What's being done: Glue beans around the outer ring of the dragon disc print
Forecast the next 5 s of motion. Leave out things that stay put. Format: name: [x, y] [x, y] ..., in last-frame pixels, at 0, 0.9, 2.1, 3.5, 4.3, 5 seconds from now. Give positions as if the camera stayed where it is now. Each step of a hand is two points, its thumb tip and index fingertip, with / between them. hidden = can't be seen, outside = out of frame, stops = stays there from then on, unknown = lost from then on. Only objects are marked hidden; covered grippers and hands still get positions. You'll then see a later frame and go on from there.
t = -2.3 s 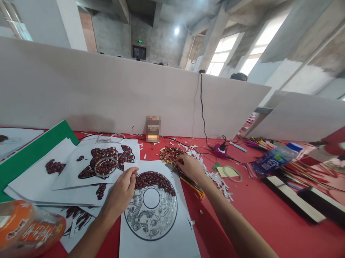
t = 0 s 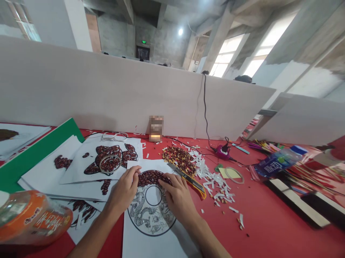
dark red bean: hidden hidden [170, 158] [160, 186] hidden hidden
dark red bean: hidden hidden hidden hidden [177, 156] [170, 168]
left hand: [137, 173]/[141, 169] [150, 187]/[157, 175] [136, 171]/[145, 169] stops
right hand: [168, 188]/[157, 180] [154, 201]/[152, 178] [174, 157]/[172, 158] [168, 195]/[158, 188] [178, 157]/[176, 159] [172, 169]/[168, 169]

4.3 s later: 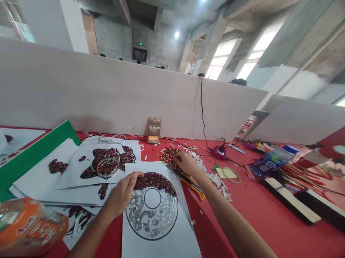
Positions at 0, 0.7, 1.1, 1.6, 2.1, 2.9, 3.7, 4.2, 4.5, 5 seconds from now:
dark red bean: [175, 158] [168, 170] [166, 184] [163, 190] hidden hidden hidden hidden hidden hidden
dark red bean: hidden hidden hidden hidden hidden hidden [177, 164] [167, 192] [167, 192] hidden
right hand: [176, 158]/[174, 160] [170, 171]/[166, 171] [170, 185]/[163, 185] [165, 190]/[162, 192] [167, 198]/[161, 190] [185, 166]/[180, 166] [180, 163]/[178, 164] [170, 194]/[168, 195] [171, 193]/[166, 194] [171, 201]/[164, 196]

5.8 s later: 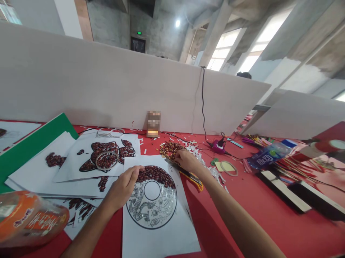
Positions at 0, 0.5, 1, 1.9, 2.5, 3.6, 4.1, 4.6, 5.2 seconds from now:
dark red bean: [176, 158] [166, 179] [161, 185] hidden hidden hidden hidden hidden hidden
right hand: [179, 158]/[177, 159] [169, 183]/[163, 183] [163, 186]/[160, 186] [171, 194]/[160, 184] [179, 180]/[167, 176] [172, 185]/[170, 186] [170, 186]/[165, 186] [166, 186]/[165, 191] [171, 194]/[163, 187]

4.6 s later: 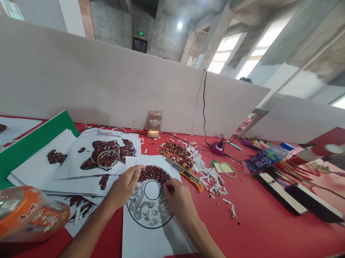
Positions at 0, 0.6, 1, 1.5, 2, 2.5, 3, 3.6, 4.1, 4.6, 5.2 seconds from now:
dark red bean: hidden hidden hidden hidden [181, 156] [172, 186] [172, 187] [172, 185] hidden hidden hidden
dark red bean: hidden hidden hidden hidden hidden hidden hidden hidden [184, 160] [168, 187] [166, 189]
right hand: [167, 185]/[166, 190] [171, 194]/[163, 186] [171, 193]/[159, 184] [188, 156]/[184, 157] [183, 155]/[182, 155] [176, 189]/[172, 189] [176, 190]/[170, 188] [185, 189]/[172, 183] [186, 161]/[184, 162] [172, 188]/[169, 189] [173, 196]/[165, 191]

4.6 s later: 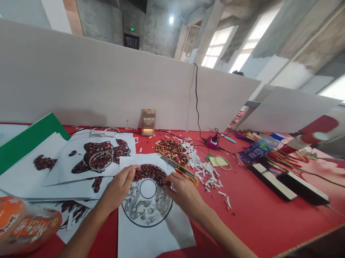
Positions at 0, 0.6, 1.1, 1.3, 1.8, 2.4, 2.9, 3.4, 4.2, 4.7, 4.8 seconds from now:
dark red bean: hidden hidden hidden hidden hidden [172, 154] [173, 185] [169, 186] hidden hidden hidden
right hand: [168, 185]/[165, 187] [169, 193]/[160, 189] [173, 187]/[163, 183] [179, 159]/[175, 159] [174, 153]/[172, 154] [174, 154]/[173, 156] [175, 185]/[173, 186] [177, 189]/[168, 186] [183, 157]/[182, 157] stops

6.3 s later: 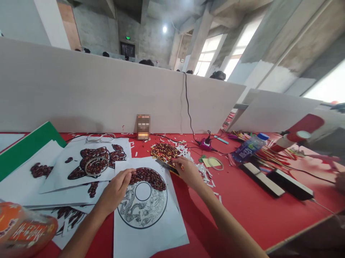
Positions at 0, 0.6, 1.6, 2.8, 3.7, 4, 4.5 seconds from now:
dark red bean: [174, 162] [171, 162] [152, 190] hidden hidden hidden hidden
dark red bean: hidden hidden hidden hidden [160, 170] [156, 191] [156, 189]
right hand: [176, 165]/[171, 164] [174, 163]/[173, 164] [156, 190]/[154, 192] [160, 194]/[151, 190] [163, 171]/[159, 174] [159, 191]/[156, 194] [165, 197]/[155, 191]

